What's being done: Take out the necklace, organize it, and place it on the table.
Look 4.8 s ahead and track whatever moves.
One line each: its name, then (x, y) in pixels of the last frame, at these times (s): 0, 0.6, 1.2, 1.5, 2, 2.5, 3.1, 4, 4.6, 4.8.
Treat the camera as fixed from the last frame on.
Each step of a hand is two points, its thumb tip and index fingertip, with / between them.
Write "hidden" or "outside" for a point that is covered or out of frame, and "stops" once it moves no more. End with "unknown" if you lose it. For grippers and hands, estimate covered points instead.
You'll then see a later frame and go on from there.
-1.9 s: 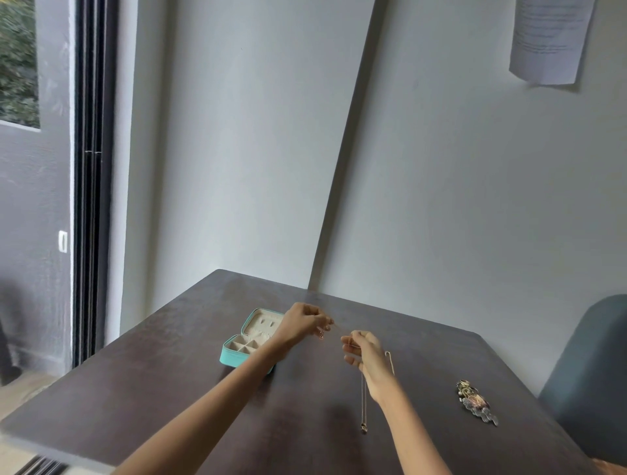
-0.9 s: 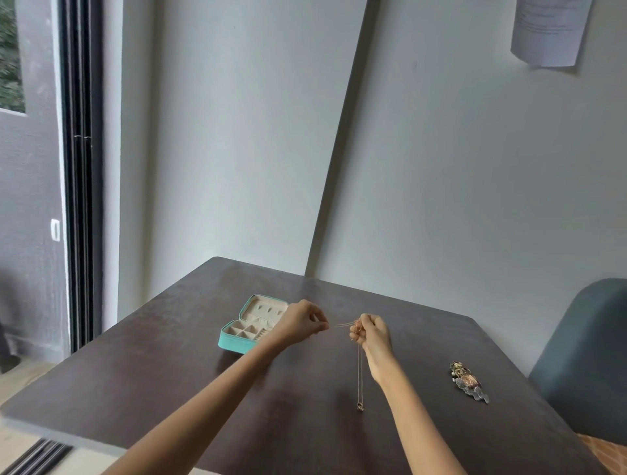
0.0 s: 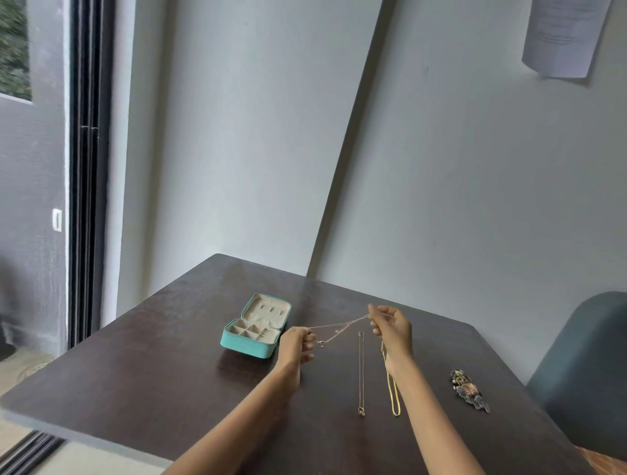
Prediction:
rose-gold necklace with ring pendant: (338, 329) (332, 334) (332, 340) (346, 341) (342, 344) (347, 347) (350, 350) (334, 362) stops
left hand: (308, 335)/(311, 333) (297, 340)/(297, 339) (309, 336)/(304, 344) (327, 356)/(324, 363) (314, 372)/(317, 371) (334, 346)/(336, 339) (349, 360)/(347, 359) (340, 353)/(339, 359) (338, 353)/(337, 357) (328, 346)/(330, 348)
right hand: (370, 307)/(376, 311) (375, 310)/(378, 318) (362, 313)/(366, 313) (366, 309)/(371, 310) (366, 307)/(370, 307) (353, 311)/(358, 306) (356, 314)/(360, 310) (339, 352)/(338, 350) (346, 350)/(343, 359) (345, 349)/(345, 361)

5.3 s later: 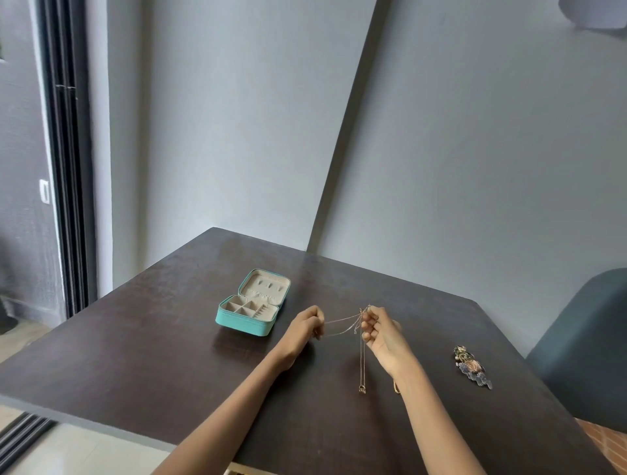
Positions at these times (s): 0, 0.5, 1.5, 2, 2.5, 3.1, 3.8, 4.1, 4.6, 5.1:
rose-gold necklace with ring pendant: (342, 324) (353, 326) (360, 312) (353, 312) (331, 314) (334, 329) (344, 328) (347, 324) (347, 325) (363, 344)
left hand: (320, 326)/(320, 329) (333, 345)/(330, 353) (327, 336)/(325, 312) (346, 292)/(349, 283) (338, 256)/(340, 268) (342, 269)/(353, 298) (361, 263)/(367, 264) (359, 261)/(363, 263) (359, 251)/(361, 261) (358, 264)/(356, 275)
right hand: (366, 309)/(366, 312) (370, 297)/(373, 301) (388, 274)/(391, 279) (364, 266)/(361, 270) (367, 266)/(379, 282) (364, 264)/(355, 266) (371, 269)/(362, 276) (366, 264)/(359, 271) (373, 257)/(371, 271) (381, 257)/(372, 268)

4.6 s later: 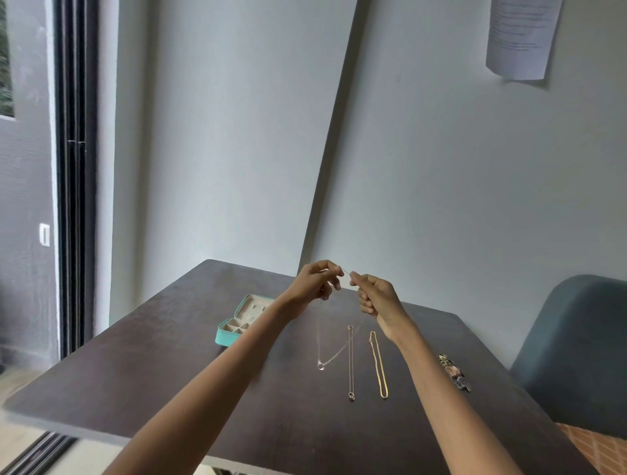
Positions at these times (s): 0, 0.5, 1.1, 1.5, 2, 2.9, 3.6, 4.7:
rose-gold necklace with ring pendant: (333, 335) (345, 354) (330, 359) (329, 352) (331, 352) (333, 349) (330, 348) (329, 352)
left hand: (339, 270)/(341, 278) (338, 281)/(338, 290) (331, 299)/(332, 307) (326, 309)/(323, 317) (322, 320)/(318, 323) (317, 323)/(324, 323) stops
right hand: (351, 274)/(350, 286) (357, 273)/(351, 283) (345, 291)/(338, 300) (336, 309)/(334, 315) (330, 321)/(334, 333) (348, 364)/(327, 366) (345, 369)/(325, 376) (346, 372)/(325, 379)

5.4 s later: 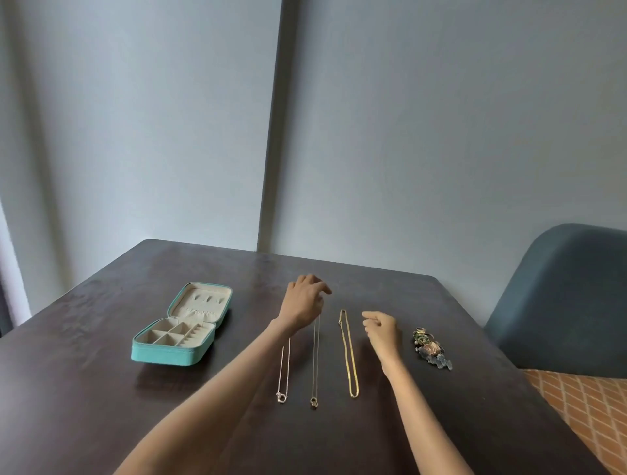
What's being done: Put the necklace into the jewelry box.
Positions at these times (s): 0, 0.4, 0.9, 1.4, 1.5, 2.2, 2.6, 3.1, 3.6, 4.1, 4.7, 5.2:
thick yellow gold chain: (349, 353) (349, 353) (350, 355) (358, 349) (358, 339) (313, 330) (320, 334) (303, 317) (305, 328) (311, 324) (306, 310) (316, 292)
left hand: (321, 293)/(331, 290) (339, 302)/(341, 303) (346, 304)/(346, 304) (365, 286)/(366, 291) (367, 271)/(364, 291) (316, 252)/(329, 261) (324, 274)/(324, 305) (301, 275)/(308, 274) (318, 295)/(321, 314) (324, 290)/(330, 311) (328, 303)/(325, 298) (323, 300)/(310, 290)
right hand: (366, 324)/(357, 321) (348, 310)/(347, 314) (351, 308)/(348, 308) (375, 282)/(368, 287) (379, 269)/(371, 275) (319, 297)/(310, 309) (336, 281)/(336, 296) (303, 323)/(300, 324) (321, 321)/(317, 319) (322, 315)/(319, 303) (327, 298)/(333, 289) (325, 279)/(328, 268)

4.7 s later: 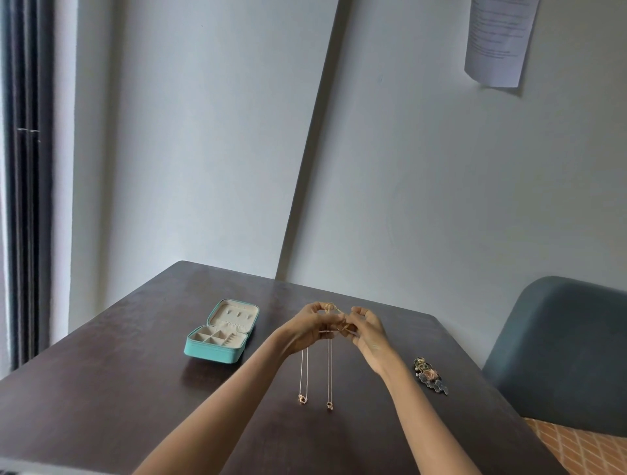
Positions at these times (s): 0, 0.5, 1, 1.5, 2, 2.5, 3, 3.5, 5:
thick yellow gold chain: (333, 319) (340, 308) (340, 298) (337, 297) (335, 302) (321, 301) (273, 291) (239, 301) (223, 316)
turquoise jewelry box: (222, 332) (222, 332) (222, 332) (222, 332) (222, 332) (222, 332) (226, 335) (228, 340) (226, 344)
left hand: (345, 320)/(343, 316) (340, 319)/(327, 312) (335, 310)/(322, 302) (333, 307)/(322, 298) (334, 317)/(332, 310) (314, 309)/(301, 300) (227, 306)/(218, 298) (220, 314)/(216, 315) (219, 309)/(223, 301)
right hand: (344, 317)/(350, 310) (344, 300)/(346, 292) (345, 293)/(350, 287) (347, 289)/(350, 286) (340, 295)/(343, 282) (327, 291)/(331, 279) (279, 282)/(284, 273) (242, 294)/(246, 282) (240, 323)/(230, 317)

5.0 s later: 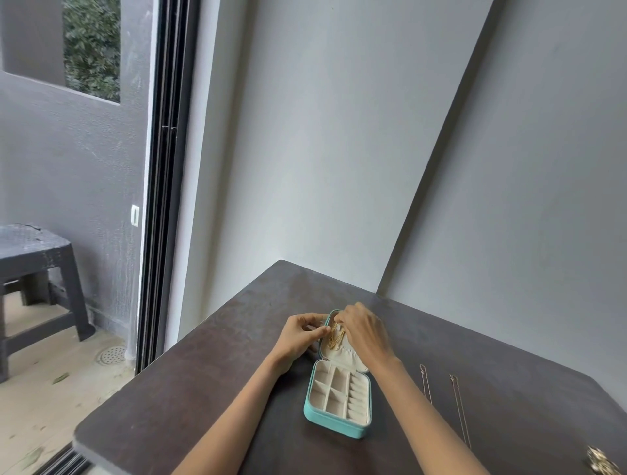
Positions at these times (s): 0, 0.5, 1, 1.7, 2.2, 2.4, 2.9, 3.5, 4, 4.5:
thin gold necklace with small pendant: (459, 410) (459, 410) (459, 410) (459, 410) (459, 410) (459, 410) (459, 410) (459, 410) (459, 410) (470, 442)
left hand: (330, 330)/(334, 320) (331, 329)/(335, 319) (332, 326)/(334, 315) (330, 327)/(333, 315) (329, 327)/(330, 320) (328, 328)/(327, 321) (318, 318)/(320, 320) (295, 309)/(301, 309) (426, 339)/(438, 332) (441, 362)/(453, 358)
right hand: (349, 348)/(341, 340) (347, 340)/(334, 334) (366, 330)/(349, 319) (350, 371)/(333, 364) (359, 371)/(341, 351) (355, 375)/(338, 355) (374, 361)/(375, 340) (374, 362)/(360, 358) (477, 397)/(473, 404) (458, 379)/(465, 388)

